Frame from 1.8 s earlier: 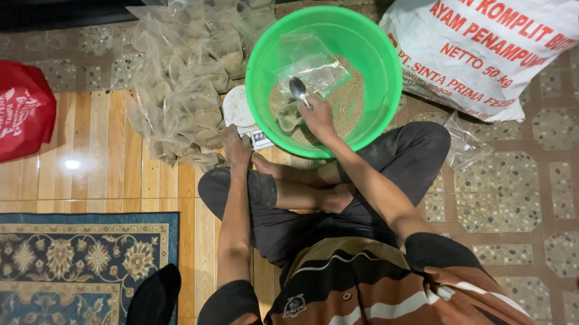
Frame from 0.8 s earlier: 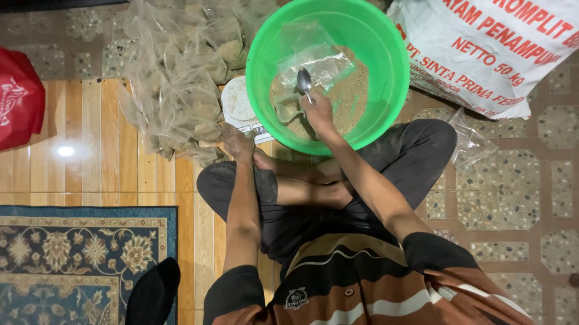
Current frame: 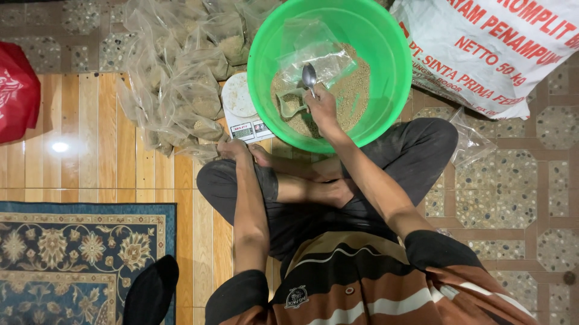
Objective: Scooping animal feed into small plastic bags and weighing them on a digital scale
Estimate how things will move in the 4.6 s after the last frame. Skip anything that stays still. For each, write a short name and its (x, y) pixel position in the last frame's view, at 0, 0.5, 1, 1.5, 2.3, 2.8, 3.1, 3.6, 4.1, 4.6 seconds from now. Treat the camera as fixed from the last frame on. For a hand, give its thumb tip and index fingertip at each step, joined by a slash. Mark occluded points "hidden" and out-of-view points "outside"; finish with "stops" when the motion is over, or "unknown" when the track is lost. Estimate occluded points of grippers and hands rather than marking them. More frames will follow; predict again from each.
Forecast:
metal spoon: (310, 79) (310, 80) (309, 81) (308, 81) (303, 79) (302, 74) (301, 72) (303, 73) (289, 62) (223, 55)
small clear plastic bag of feed: (292, 104) (292, 104) (291, 106) (290, 105) (285, 103) (283, 100) (282, 99) (283, 98) (270, 98) (231, 105)
left hand: (228, 140)/(227, 135) (245, 131)/(225, 131) (256, 128)/(228, 132) (247, 130)/(223, 134) (235, 132)/(222, 132) (222, 131)/(227, 139) (246, 124)/(244, 117) (262, 142)/(259, 138) (259, 141)/(260, 142) (253, 130)/(249, 125)
right hand: (307, 92)/(304, 97) (307, 94)/(303, 96) (307, 96)/(302, 99) (306, 96)/(301, 98) (301, 95)/(296, 96) (300, 90)/(295, 90) (297, 88)/(294, 90) (299, 90)/(296, 89) (285, 82)/(281, 81) (223, 77)/(224, 78)

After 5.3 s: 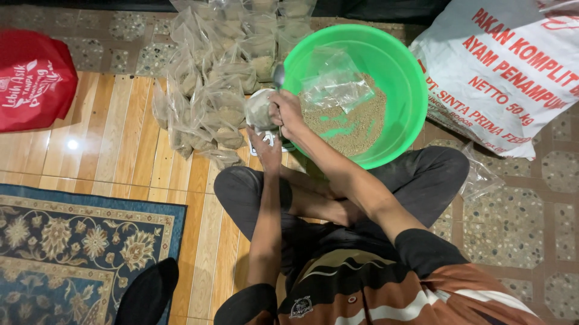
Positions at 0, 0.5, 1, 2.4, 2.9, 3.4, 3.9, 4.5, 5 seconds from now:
metal spoon: (279, 79) (276, 90) (269, 102) (358, 118) (353, 129) (345, 125) (319, 138) (315, 128) (303, 114)
left hand: (278, 136)/(246, 127) (283, 140)/(255, 125) (282, 124)/(259, 117) (278, 129)/(263, 120) (269, 129)/(263, 121) (267, 128)/(265, 122) (268, 126)/(260, 120) stops
right hand: (270, 95)/(274, 99) (269, 104)/(272, 107) (268, 117)/(272, 121) (357, 125)/(356, 135) (362, 138)/(362, 140) (355, 129)/(355, 131) (319, 133)/(315, 133) (323, 128)/(321, 125) (309, 117)/(307, 112)

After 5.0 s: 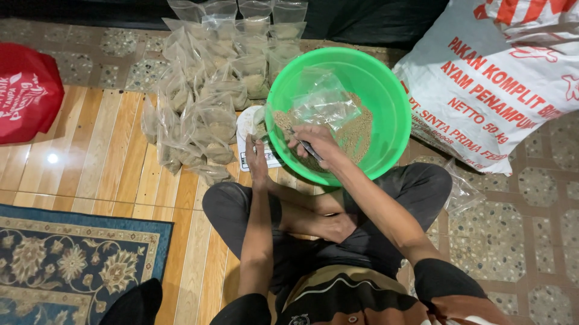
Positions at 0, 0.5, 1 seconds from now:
metal spoon: (292, 131) (277, 127) (276, 127)
right hand: (298, 134)/(296, 129) (282, 132)/(280, 128) (278, 130)/(277, 128)

